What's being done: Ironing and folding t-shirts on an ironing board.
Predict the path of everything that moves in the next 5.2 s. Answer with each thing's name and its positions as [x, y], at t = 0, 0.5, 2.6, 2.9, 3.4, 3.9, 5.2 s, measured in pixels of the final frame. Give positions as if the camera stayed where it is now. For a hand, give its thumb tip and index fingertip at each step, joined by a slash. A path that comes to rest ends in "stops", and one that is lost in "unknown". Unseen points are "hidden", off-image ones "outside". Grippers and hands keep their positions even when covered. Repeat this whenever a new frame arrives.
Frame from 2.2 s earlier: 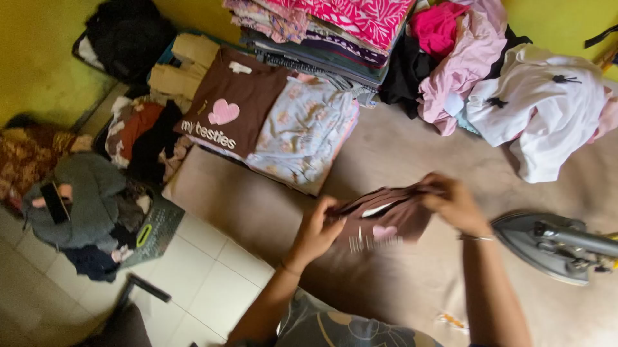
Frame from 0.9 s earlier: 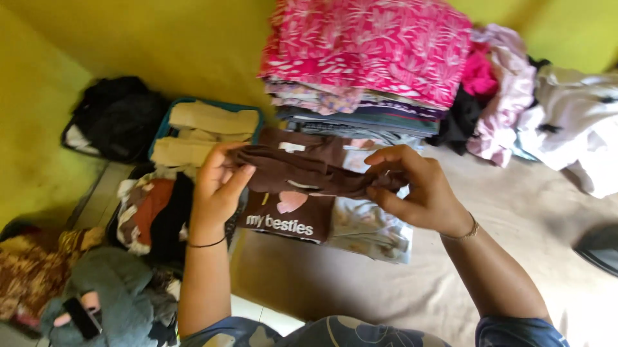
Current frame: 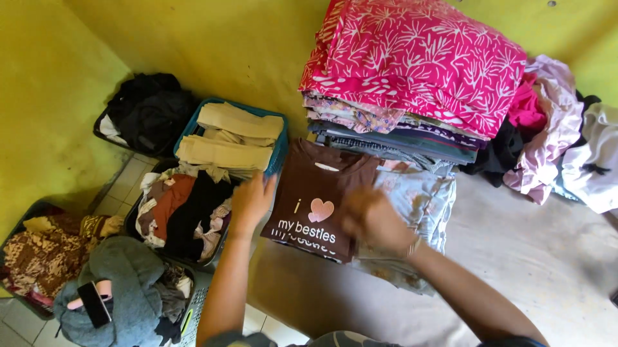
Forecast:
brown 'i love my besties' t-shirt: [322, 200] [319, 192] [347, 195] stops
light pink t-shirt: [548, 130] [548, 130] outside [562, 330] outside outside outside
black t-shirt with green print: [498, 154] [498, 154] [498, 154] [498, 154] [501, 154] outside [517, 275]
left hand: [274, 177]/[262, 181] [264, 203]/[258, 196] [531, 307]/[537, 298] [566, 286]/[556, 263] [491, 161]/[497, 146] outside [456, 329]/[454, 313]
right hand: [348, 220]/[348, 211] [336, 245]/[338, 244] outside outside outside outside outside

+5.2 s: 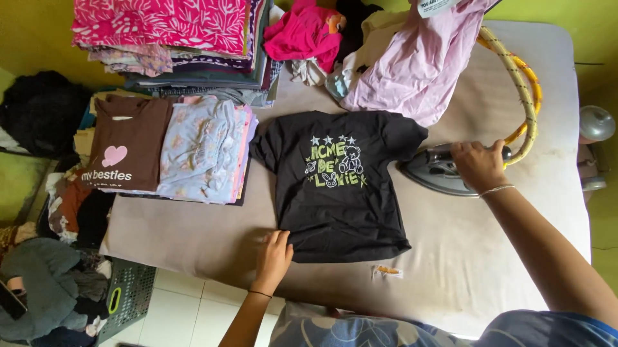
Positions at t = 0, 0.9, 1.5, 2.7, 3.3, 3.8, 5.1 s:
black t-shirt with green print: [337, 185] [341, 200] [330, 238] [339, 228] [341, 242] [485, 283] [516, 273]
steam iron with hose: [449, 170] [480, 135] stops
left hand: [289, 243]/[286, 229] [284, 271]/[275, 268] [247, 281]/[254, 266] [263, 284]/[270, 271] [271, 231]/[273, 230] [392, 133]/[399, 126] [527, 201]/[531, 197]
right hand: [464, 156]/[460, 145] [410, 270]/[417, 267] [426, 301]/[420, 283] [418, 308]/[410, 286] [413, 241]/[410, 241] outside [539, 316]/[545, 333]

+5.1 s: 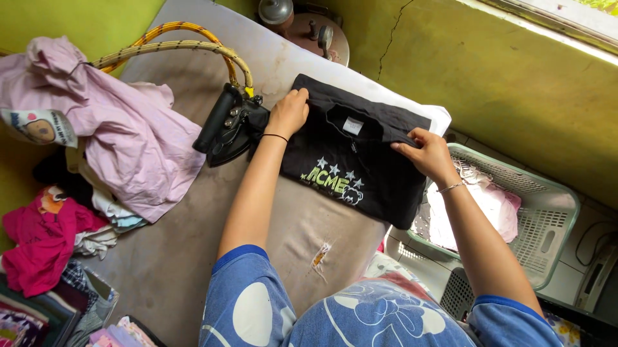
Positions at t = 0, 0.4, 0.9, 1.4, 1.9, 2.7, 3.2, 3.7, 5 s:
black t-shirt with green print: [352, 156] [333, 148] [280, 231] [278, 229] [297, 236] [302, 225] [296, 227] [293, 228] [290, 239]
left hand: [304, 104]/[302, 100] [242, 156]/[244, 150] [204, 290]/[200, 284] [239, 314]/[238, 323] [274, 321]/[263, 331] [215, 267]/[215, 275] [262, 294]/[234, 295] [319, 330]/[316, 309] [322, 293]/[301, 295]
right hand: [396, 147]/[412, 147] [347, 227]/[356, 215] [292, 339]/[291, 321] [346, 176]/[357, 158] [364, 178]/[367, 161] [282, 133]/[287, 123] [322, 177]/[306, 156] [390, 183]/[372, 180] [303, 265]/[291, 254]

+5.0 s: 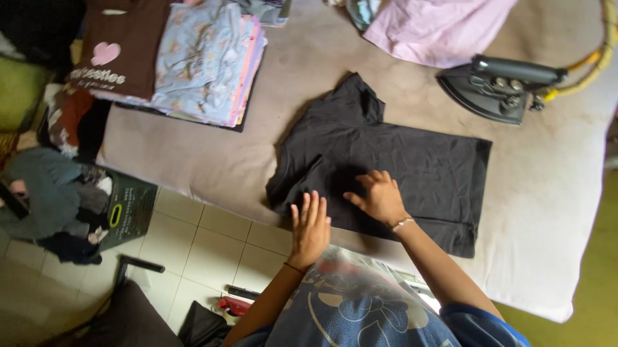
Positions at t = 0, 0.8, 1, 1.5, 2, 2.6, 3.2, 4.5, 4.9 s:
black t-shirt with green print: [377, 173] [378, 171] [385, 173] [396, 186] [385, 196] [384, 203] [388, 200] [374, 193] [384, 198]
left hand: [326, 216]/[319, 196] [342, 207]/[324, 179] [347, 192]/[342, 164] [360, 98]/[352, 95] [317, 193]/[312, 175] [303, 152]/[301, 143] [304, 142]/[284, 131] [279, 186]/[270, 184] [305, 137]/[298, 131]
right hand: [355, 193]/[364, 179] [348, 202]/[348, 189] [358, 217]/[360, 192] [482, 159]/[480, 144] [487, 211]/[493, 196] [466, 170]/[482, 177] [348, 169]/[341, 156] [368, 164]/[367, 144] [454, 172]/[468, 177]

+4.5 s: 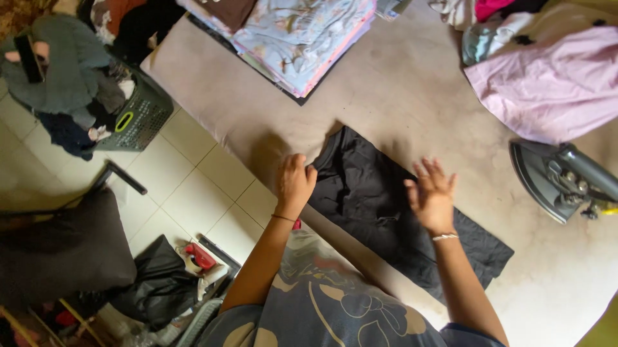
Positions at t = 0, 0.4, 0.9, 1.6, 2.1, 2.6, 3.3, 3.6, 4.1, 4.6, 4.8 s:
black t-shirt with green print: [401, 214] [403, 222] [408, 222] [409, 215] [408, 218] [407, 220] [366, 178] [368, 180] [365, 189] stops
left hand: [313, 166]/[304, 161] [356, 131]/[351, 123] [407, 204]/[416, 183] [409, 281]/[429, 257] [435, 213]/[445, 192] [418, 213]/[428, 187] [359, 150]/[372, 136] [350, 140]/[353, 126] stops
right hand: [407, 185]/[415, 166] [479, 228]/[490, 238] [446, 236]/[473, 216] [475, 281]/[489, 286] [495, 262]/[499, 270] [507, 267]/[504, 273] [374, 201]/[402, 177] [365, 207]/[391, 182] [420, 180]/[426, 166] [419, 177]/[423, 174] [410, 177]/[424, 164]

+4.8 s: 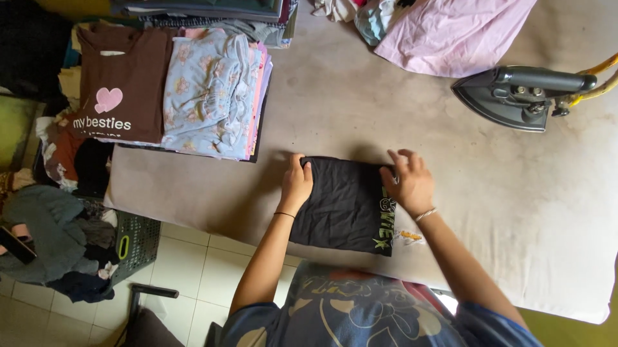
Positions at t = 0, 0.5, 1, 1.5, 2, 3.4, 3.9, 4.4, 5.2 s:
black t-shirt with green print: [344, 204] [347, 204] [347, 205] [345, 206] [344, 206] [332, 202] [328, 205] [326, 214] [331, 195]
steam iron with hose: [515, 96] [515, 96] [515, 96] [515, 96] [515, 96] [492, 99] [345, 217] [310, 201] [346, 222]
left hand: [309, 165]/[302, 157] [301, 215]/[296, 195] [309, 238]/[318, 219] [313, 243]/[323, 225] [317, 255]/[319, 222] [377, 248]/[370, 222] [291, 234]/[282, 231] [288, 231]/[290, 233] [286, 233]/[288, 233]
right hand: [376, 178]/[382, 160] [379, 241]/[388, 208] [384, 245]/[377, 220] [389, 246]/[385, 218] [384, 253]/[390, 217] [470, 85]/[496, 72] [332, 214]/[350, 189] [290, 193]/[307, 172] [334, 228]/[346, 205]

